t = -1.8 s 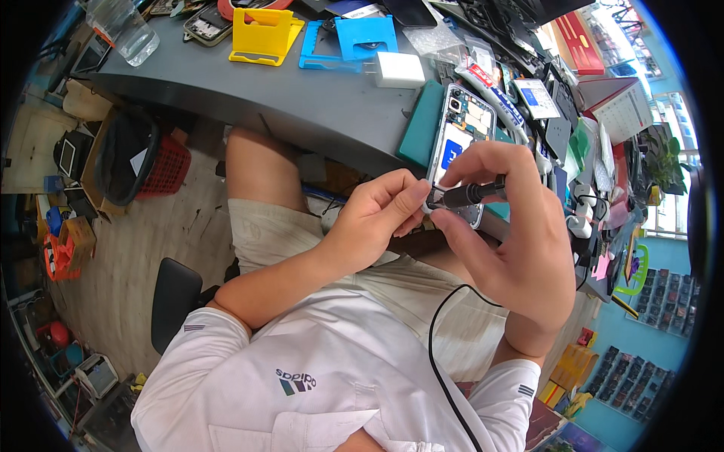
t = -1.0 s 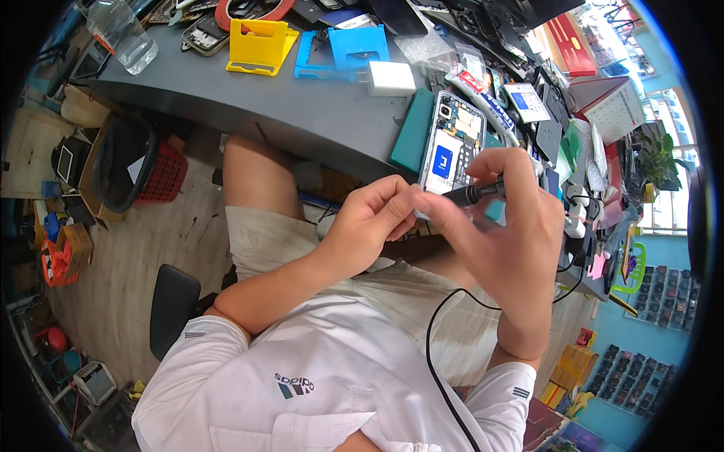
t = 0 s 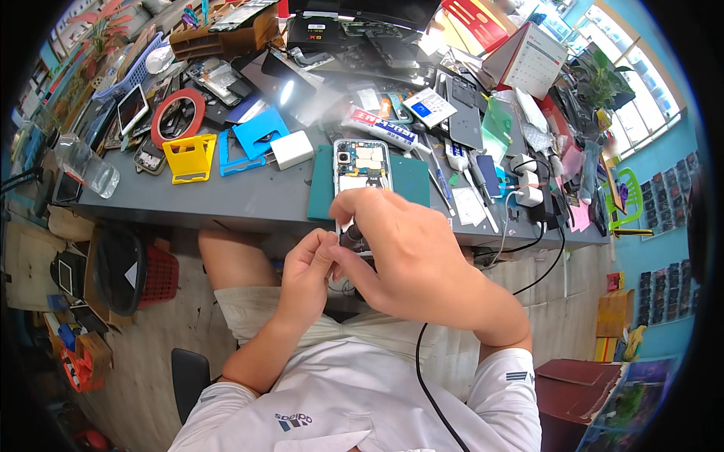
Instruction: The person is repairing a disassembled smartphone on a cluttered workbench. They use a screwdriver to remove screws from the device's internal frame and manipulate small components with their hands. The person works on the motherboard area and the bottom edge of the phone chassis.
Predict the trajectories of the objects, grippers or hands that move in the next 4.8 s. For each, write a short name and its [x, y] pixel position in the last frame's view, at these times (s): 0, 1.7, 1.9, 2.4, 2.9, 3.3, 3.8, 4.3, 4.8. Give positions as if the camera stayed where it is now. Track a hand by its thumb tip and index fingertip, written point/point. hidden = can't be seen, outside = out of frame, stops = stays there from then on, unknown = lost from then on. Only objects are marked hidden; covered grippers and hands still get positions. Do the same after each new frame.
dark precision screwdriver: [354, 234] hidden [516, 179] [505, 175] hidden hidden hidden hidden hidden
opened smartphone with silver frame: [362, 181] hidden [370, 211] stops
black motherboard cover with flat pad: hidden hidden hidden hidden hidden hidden [475, 93] [473, 84] [438, 93]
left hand: [324, 233]/[341, 251] [404, 190]/[383, 184] [416, 188]/[398, 178] [414, 185]/[415, 179] [393, 164]/[392, 153] [308, 163]/[306, 157] [312, 160]/[313, 159] [313, 163]/[314, 164] [322, 165]/[320, 151]

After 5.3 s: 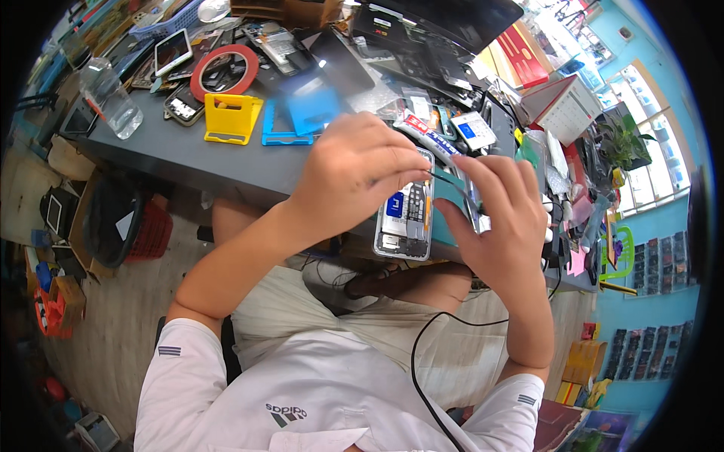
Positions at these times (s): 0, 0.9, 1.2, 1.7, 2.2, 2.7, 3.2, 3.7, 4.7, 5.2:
opened smartphone with silver frame: [406, 208] [406, 208] [406, 207] [406, 204] [405, 204] [405, 201] [403, 202] [407, 202] [364, 325] [381, 323]
black motherboard cover with flat pad: [449, 181] [419, 171] [416, 174] [415, 168] [412, 166] [409, 178] [404, 178] [410, 176] [372, 311] [385, 314]
left hand: [415, 182]/[424, 167] [382, 149]/[393, 118] [383, 166]/[392, 147] [387, 177]/[389, 152] [379, 169]/[390, 145] [373, 150]/[383, 131] [362, 241]/[362, 240] [390, 235]/[392, 232] [344, 318]/[352, 318] [362, 329]/[364, 319]
right hand: [454, 203]/[461, 172] [449, 184]/[431, 157] [443, 187]/[424, 163] [434, 196]/[421, 168] [428, 197]/[421, 167] [441, 159]/[442, 147] [430, 155]/[434, 152] [430, 149]/[438, 147] [399, 300]/[410, 290] [386, 319]/[401, 285]

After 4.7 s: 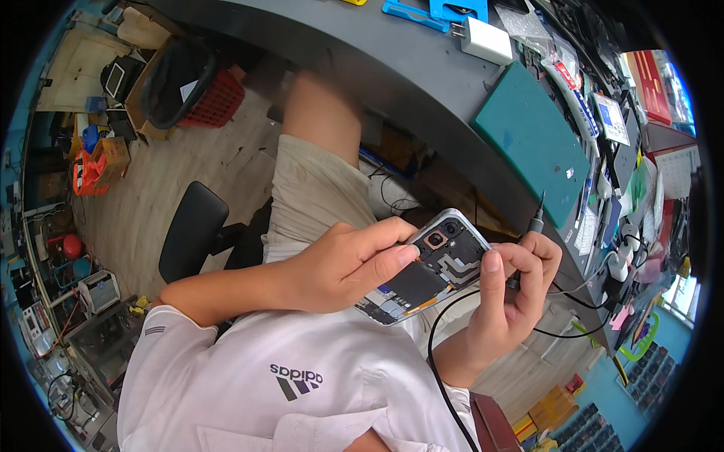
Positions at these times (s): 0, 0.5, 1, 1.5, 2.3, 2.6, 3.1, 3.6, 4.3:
dark precision screwdriver: [532, 235] [536, 237] [533, 231] [550, 241] [541, 244] [540, 246] [540, 240] [536, 248] [551, 233]
opened smartphone with silver frame: [422, 269] [441, 275] [441, 273] [434, 255] [437, 266] [436, 268] [432, 262] [431, 266] [448, 245]
black motherboard cover with flat pad: [438, 257] [451, 266] [447, 267] [446, 247] [446, 254] [445, 258] [443, 251] [439, 259] [464, 229]
left hand: [407, 253]/[413, 255] [420, 274]/[425, 262] [419, 275]/[425, 256] [401, 237]/[417, 237] [437, 279]/[445, 244] [435, 285]/[439, 251] [441, 276]/[438, 237] [431, 285]/[427, 248] [464, 250]/[470, 213]
right hand: [477, 259]/[492, 253] [454, 275]/[488, 242] [446, 267]/[481, 244] [468, 272]/[501, 246] [475, 270]/[499, 240] [477, 271]/[498, 246] [474, 275]/[501, 237] [470, 280]/[493, 246] [473, 268]/[523, 218]

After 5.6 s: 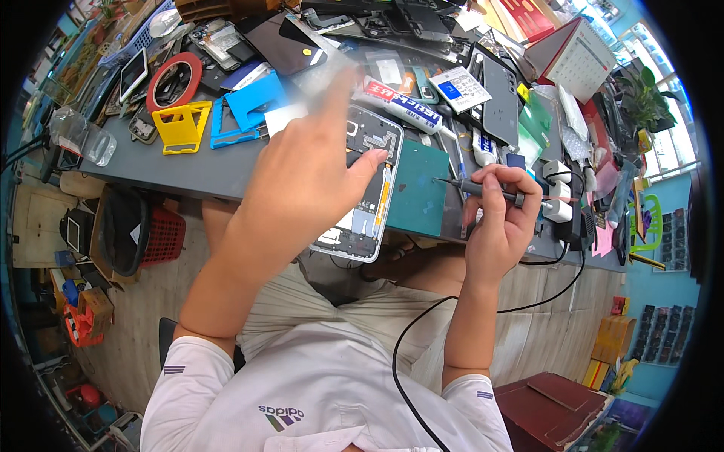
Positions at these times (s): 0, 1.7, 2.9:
dark precision screwdriver: [486, 191] [457, 180] [435, 147]
opened smartphone with silver frame: [369, 190] [366, 206] [369, 206]
left hand: [376, 156]/[347, 74] [391, 174]/[388, 161] [362, 177]/[392, 161]
right hand: [490, 178]/[504, 170] [466, 170]/[480, 161] [427, 136]/[432, 122]

